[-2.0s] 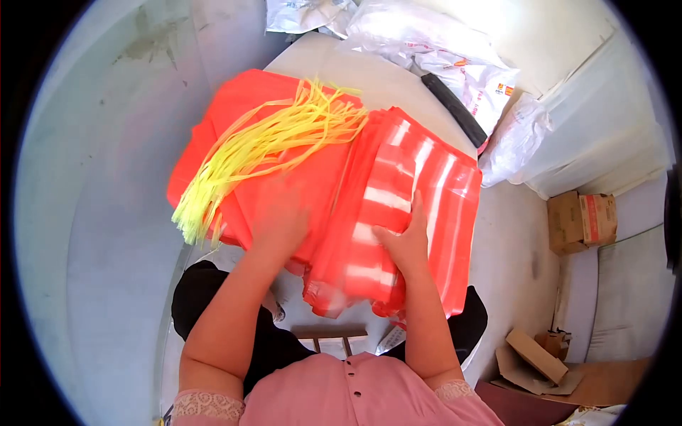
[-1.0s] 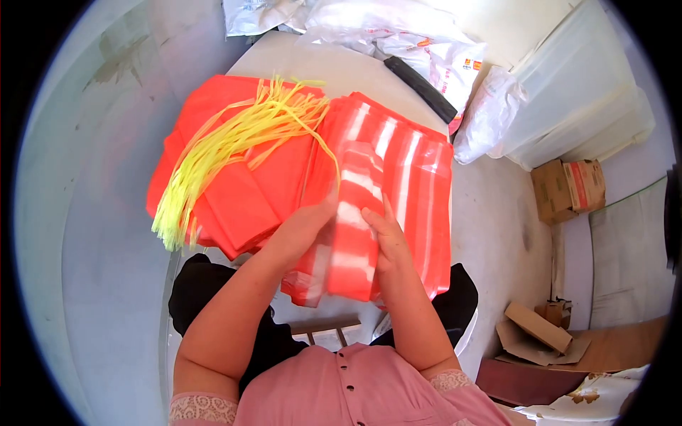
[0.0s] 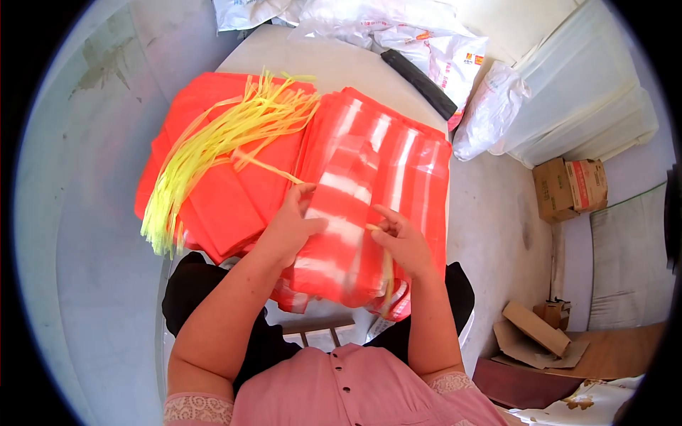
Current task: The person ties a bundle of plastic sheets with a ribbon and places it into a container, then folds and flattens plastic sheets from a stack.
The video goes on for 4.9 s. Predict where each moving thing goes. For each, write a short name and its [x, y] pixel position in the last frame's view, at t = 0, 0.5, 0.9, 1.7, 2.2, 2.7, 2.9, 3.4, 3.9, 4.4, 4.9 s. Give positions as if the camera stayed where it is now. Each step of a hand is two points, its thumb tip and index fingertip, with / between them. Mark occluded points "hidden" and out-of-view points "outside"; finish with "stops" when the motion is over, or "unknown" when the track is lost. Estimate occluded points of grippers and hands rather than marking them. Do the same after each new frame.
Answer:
folded bundle of red-and-white striped plastic bags: [336, 216] [337, 215] [333, 215] [323, 217] [317, 219] stops
yellow ribbon strip: [371, 227] [373, 219] [336, 186] [301, 192] [312, 197] [323, 192] [323, 203] [318, 200] [324, 207] [318, 201] [320, 199]
left hand: [328, 222]/[318, 189] [316, 227]/[312, 182] [313, 223]/[306, 177] [301, 218]/[298, 204] [312, 206]/[317, 189] [314, 201]/[313, 196] [313, 201]/[313, 198] [308, 194]/[304, 191] [306, 204]/[287, 198] [305, 204]/[289, 201] [316, 214]/[321, 202]
right hand: [372, 229]/[376, 204] [388, 223]/[387, 232] [371, 213]/[357, 209] [310, 208]/[307, 197] [309, 202]/[311, 197] [327, 207]/[322, 191] [334, 205]/[329, 196] [328, 202]/[327, 189] [344, 216]/[343, 199] [323, 201]/[324, 210] [315, 205]/[324, 202]

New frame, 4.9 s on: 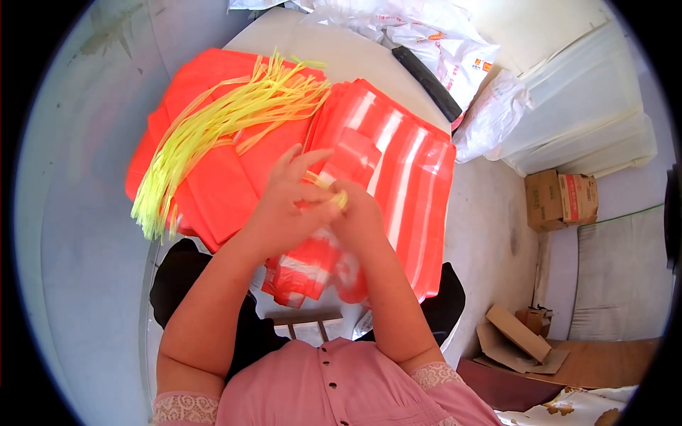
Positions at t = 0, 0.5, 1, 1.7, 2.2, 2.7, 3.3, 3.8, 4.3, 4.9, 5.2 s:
folded bundle of red-and-white striped plastic bags: [324, 213] [324, 213] [324, 213] [324, 213] [331, 213] [316, 214] [361, 231] [361, 245] [357, 248] [358, 247] [349, 246]
yellow ribbon strip: [332, 192] [337, 191] [334, 192] [331, 196] [331, 198] [322, 189] [368, 208] [369, 219] [368, 223] [374, 231] [355, 215]
left hand: [329, 207]/[335, 195] [323, 196]/[322, 192] [326, 199]/[323, 196] [322, 190]/[319, 195] [314, 179]/[307, 175] [311, 204]/[317, 197] [333, 260]/[338, 220] [336, 277]/[352, 205] [338, 280]/[353, 216] [331, 264]/[346, 207] [320, 254]/[335, 207]
right hand: [324, 197]/[332, 194] [332, 197]/[335, 197] [335, 197]/[333, 183] [340, 205]/[334, 195] [355, 228]/[369, 192] [349, 228]/[370, 180] [382, 221]/[423, 200] [385, 227]/[416, 202] [382, 229]/[411, 205] [392, 248]/[405, 223] [350, 254]/[357, 219]

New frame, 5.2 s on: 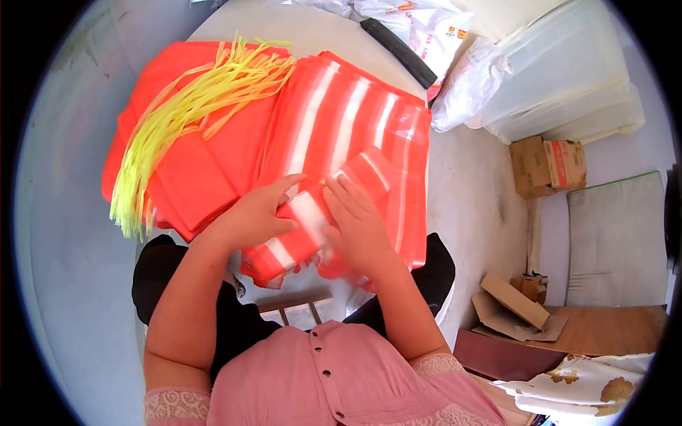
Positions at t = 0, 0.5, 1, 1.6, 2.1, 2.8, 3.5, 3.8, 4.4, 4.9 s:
folded bundle of red-and-white striped plastic bags: [318, 216] [316, 205] [330, 211] [410, 268] [486, 291] [440, 308] [438, 307] [435, 306] [443, 305] [440, 298]
yellow ribbon strip: [324, 185] [328, 189] [338, 195] [363, 227] [445, 251] [414, 298] [406, 300] stops
left hand: [291, 230]/[303, 180] [288, 227]/[299, 183] [289, 229]/[303, 183] [348, 296]/[333, 247] [395, 349]/[418, 310] [386, 314]/[385, 297] [386, 310]/[382, 298] [384, 309]/[380, 299] [380, 310]/[376, 299] [373, 315]/[371, 304]
right hand: [323, 226]/[327, 189] [334, 200]/[339, 166] [381, 191]/[398, 163] [373, 269]/[380, 238] [456, 287]/[463, 267] [412, 314]/[419, 307] [393, 320]/[393, 312] [381, 323]/[375, 315] [390, 321]/[389, 311] [381, 325]/[375, 322]

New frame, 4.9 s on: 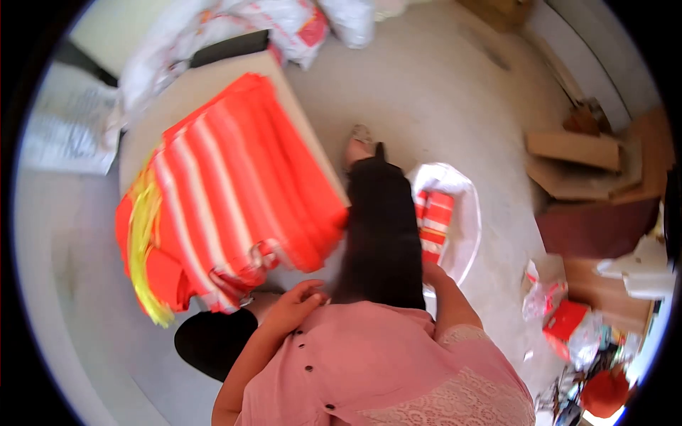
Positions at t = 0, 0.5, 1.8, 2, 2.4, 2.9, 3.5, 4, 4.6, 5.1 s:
red-and-white striped plastic bag sheet: [232, 186] [232, 186] [232, 186] [232, 186] [232, 186] [221, 192] [222, 192] [218, 189] [221, 190] [221, 201]
left hand: [318, 296]/[322, 282] [224, 294]/[221, 283] [206, 231]/[185, 207] [205, 230]/[183, 207] [196, 230]/[175, 215] [215, 271]/[202, 250] [198, 257]/[197, 250] [156, 257]/[163, 243] [183, 265]/[178, 255] [211, 310]/[192, 285]
right hand: [421, 271]/[416, 270] [457, 183]/[460, 176] [232, 202]/[223, 170] [231, 200]/[225, 168] [241, 235]/[224, 220] [227, 245]/[225, 240] [215, 247]/[218, 235] [213, 231]/[215, 230] [216, 229]/[217, 230] [221, 261]/[219, 255]

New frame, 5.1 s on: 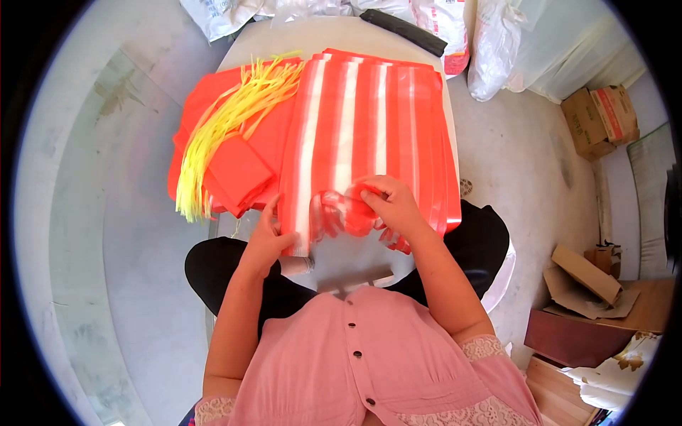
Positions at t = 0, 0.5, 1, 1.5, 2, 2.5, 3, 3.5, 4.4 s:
red-and-white striped plastic bag sheet: [357, 144] [358, 144] [357, 139] [358, 132] [359, 133] [362, 138] [363, 142] [371, 139] [378, 135]
left hand: [296, 234]/[279, 197] [286, 233]/[277, 203] [266, 219]/[266, 192] [298, 185]/[296, 182] [309, 174]/[294, 174] [346, 192]/[360, 176] [344, 205]/[364, 183] [343, 197]/[364, 180] [349, 187]/[359, 174]
right hand: [362, 195]/[357, 187] [323, 249]/[317, 225] [294, 241]/[269, 224] [354, 180]/[354, 157] [372, 183]/[370, 170] [378, 188]/[373, 174] [378, 210]/[373, 200] [440, 183]/[445, 167] [416, 209]/[434, 180]

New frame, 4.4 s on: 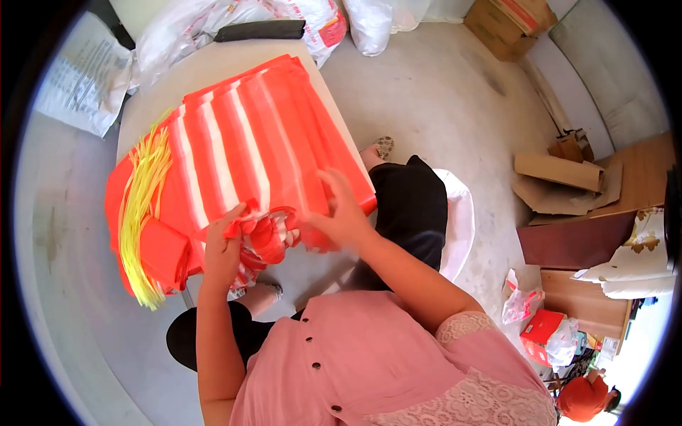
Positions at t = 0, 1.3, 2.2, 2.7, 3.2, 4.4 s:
red-and-white striped plastic bag sheet: [247, 160] [232, 168] [232, 166] [230, 166] [231, 163] [237, 180]
left hand: [238, 227]/[243, 209] [254, 248]/[265, 228] [247, 230]/[244, 224] [244, 213]/[235, 216] [241, 234]/[237, 208] [205, 231]/[204, 240]
right hand: [309, 216]/[317, 175] [255, 212]/[249, 197] [263, 203]/[252, 193] [262, 226]/[249, 220] [278, 231]/[254, 214] [273, 183]/[275, 174]

